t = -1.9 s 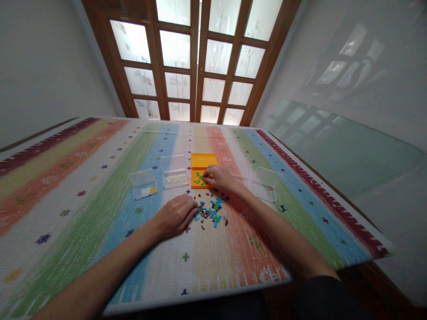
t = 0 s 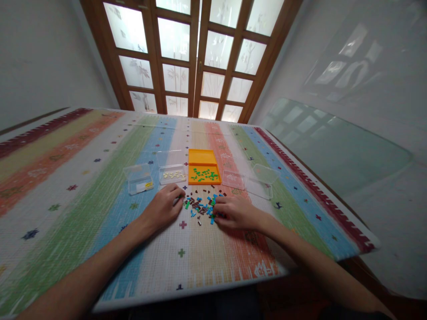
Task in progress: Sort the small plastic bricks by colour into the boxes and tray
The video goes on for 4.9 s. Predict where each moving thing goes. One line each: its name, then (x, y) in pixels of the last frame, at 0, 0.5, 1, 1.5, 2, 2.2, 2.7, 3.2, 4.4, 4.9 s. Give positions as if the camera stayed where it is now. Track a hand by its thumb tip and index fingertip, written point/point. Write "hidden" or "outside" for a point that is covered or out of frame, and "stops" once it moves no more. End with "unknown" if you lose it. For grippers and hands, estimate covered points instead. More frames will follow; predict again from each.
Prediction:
small green plastic brick: hidden hidden (218, 224) (219, 225) (217, 217) stops
right hand: (217, 218)/(216, 219) (220, 221)/(218, 224) (224, 225)/(223, 231) (224, 227)/(222, 230) (221, 222)/(222, 224) (219, 219)/(218, 220) (218, 220)/(216, 218) (220, 219)/(218, 218) (223, 216)/(218, 217) (221, 219)/(218, 219)

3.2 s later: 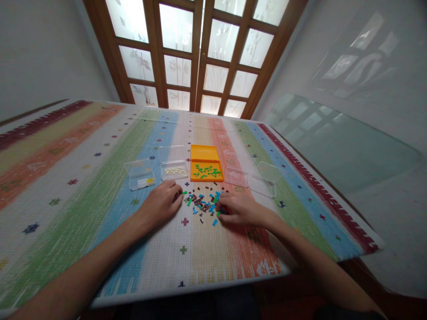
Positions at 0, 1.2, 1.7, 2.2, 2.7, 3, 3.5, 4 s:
small green plastic brick: (184, 193) (185, 193) (184, 191) (192, 173) (198, 170) (201, 168) hidden hidden
small green plastic brick: (218, 213) (219, 213) (219, 213) (217, 211) (215, 213) (220, 198) (214, 162) (211, 156)
left hand: (182, 195)/(181, 199) (182, 196)/(181, 200) (181, 193)/(181, 196) (191, 173)/(190, 176) (191, 169)/(191, 172) (199, 169)/(201, 169) (215, 167)/(211, 165) (209, 158)/(207, 159)
right hand: (222, 217)/(220, 216) (225, 213)/(220, 214) (223, 217)/(220, 217) (222, 216)/(218, 216) (221, 216)/(218, 219) (224, 202)/(222, 200) (215, 163)/(219, 162) (209, 155)/(211, 155)

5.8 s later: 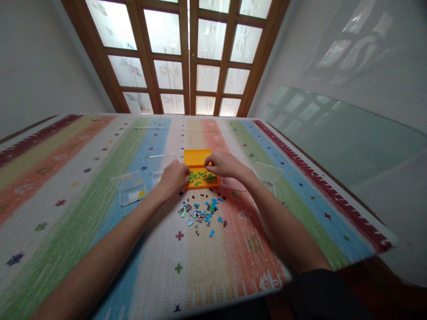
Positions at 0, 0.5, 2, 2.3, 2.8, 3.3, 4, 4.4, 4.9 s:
small green plastic brick: hidden hidden (186, 211) (187, 210) (189, 182) (190, 181) (196, 181) (197, 182) hidden
small green plastic brick: hidden (208, 203) (208, 203) (207, 204) (207, 202) (211, 178) (210, 173) (208, 183) hidden
left hand: (184, 176)/(189, 178) (186, 175)/(190, 177) (177, 212)/(179, 214) (178, 212)/(180, 215) (184, 184)/(184, 187) (186, 183)/(185, 186) (194, 181)/(193, 182) (193, 181)/(195, 182) (197, 182)/(197, 183)
right hand: (208, 167)/(204, 170) (217, 199)/(211, 202) (216, 202)/(210, 203) (213, 202)/(209, 204) (212, 204)/(211, 204) (214, 177)/(213, 178) (213, 171)/(212, 172) (212, 185)/(207, 185) (217, 209)/(213, 210)

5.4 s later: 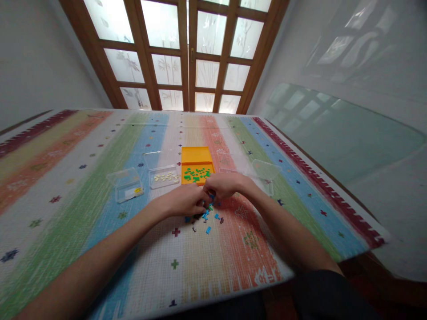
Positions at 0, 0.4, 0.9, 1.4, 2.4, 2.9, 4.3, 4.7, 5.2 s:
small green plastic brick: hidden (205, 209) (206, 210) (207, 208) (194, 180) (196, 181) hidden hidden hidden
left hand: (201, 209)/(199, 216) (199, 208)/(197, 217) (202, 207)/(201, 214) (205, 206)/(205, 212) (193, 182)/(189, 186) (195, 183)/(191, 186) (196, 203)/(197, 207) stops
right hand: (216, 201)/(210, 204) (216, 201)/(214, 204) (217, 202)/(214, 204) (214, 212)/(210, 206) (215, 207)/(211, 206) (214, 205)/(212, 206) (213, 202)/(210, 201) (217, 204)/(213, 205) (219, 207)/(216, 208)

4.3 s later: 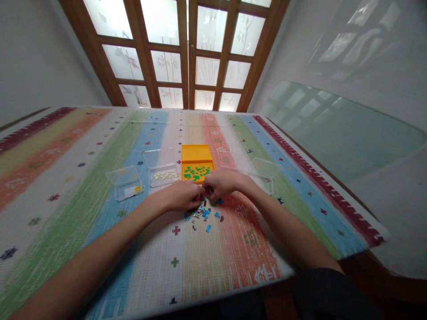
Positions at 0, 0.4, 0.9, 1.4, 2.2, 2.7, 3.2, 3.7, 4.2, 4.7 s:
small green plastic brick: hidden (210, 204) (212, 200) (211, 205) (212, 206) (210, 205) (209, 186) (203, 176) (204, 175) hidden
left hand: (196, 201)/(197, 206) (197, 200)/(196, 204) (196, 200)/(197, 205) (196, 200)/(196, 205) (197, 201)/(195, 206) (197, 200)/(196, 205) (196, 198)/(196, 202) (187, 174)/(188, 176) (187, 170)/(188, 171) (186, 170)/(186, 172)
right hand: (213, 201)/(210, 200) (217, 202)/(213, 203) (219, 205)/(216, 206) (216, 208)/(213, 206) (216, 210)/(214, 212) (216, 211)/(215, 208) (212, 189)/(209, 185) (206, 178)/(204, 178) (209, 176)/(203, 175) (203, 170)/(196, 170)

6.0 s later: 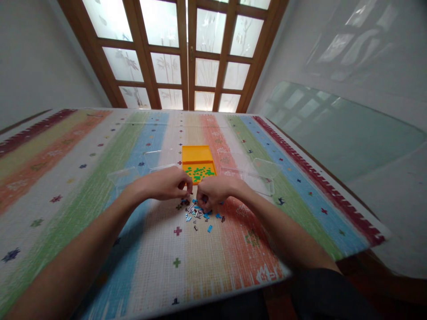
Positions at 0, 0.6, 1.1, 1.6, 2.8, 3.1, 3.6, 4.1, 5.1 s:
small green plastic brick: hidden hidden (197, 209) (190, 172) (191, 174) (189, 173) hidden hidden hidden
small green plastic brick: hidden (204, 207) (204, 203) (208, 172) (204, 174) (204, 173) hidden hidden hidden
left hand: (185, 194)/(186, 199) (192, 212)/(194, 218) (189, 212)/(191, 217) (188, 172)/(190, 176) (186, 175)/(191, 178) (185, 173)/(189, 175) (184, 172)/(190, 172) (186, 177)/(192, 178) (186, 202)/(195, 196)
right hand: (208, 207)/(207, 212) (212, 204)/(210, 208) (210, 206)/(209, 207) (210, 174)/(209, 175) (207, 173)/(206, 174) (206, 172)/(205, 173) (209, 174)/(207, 175) (211, 177)/(208, 177) (213, 193)/(211, 193)

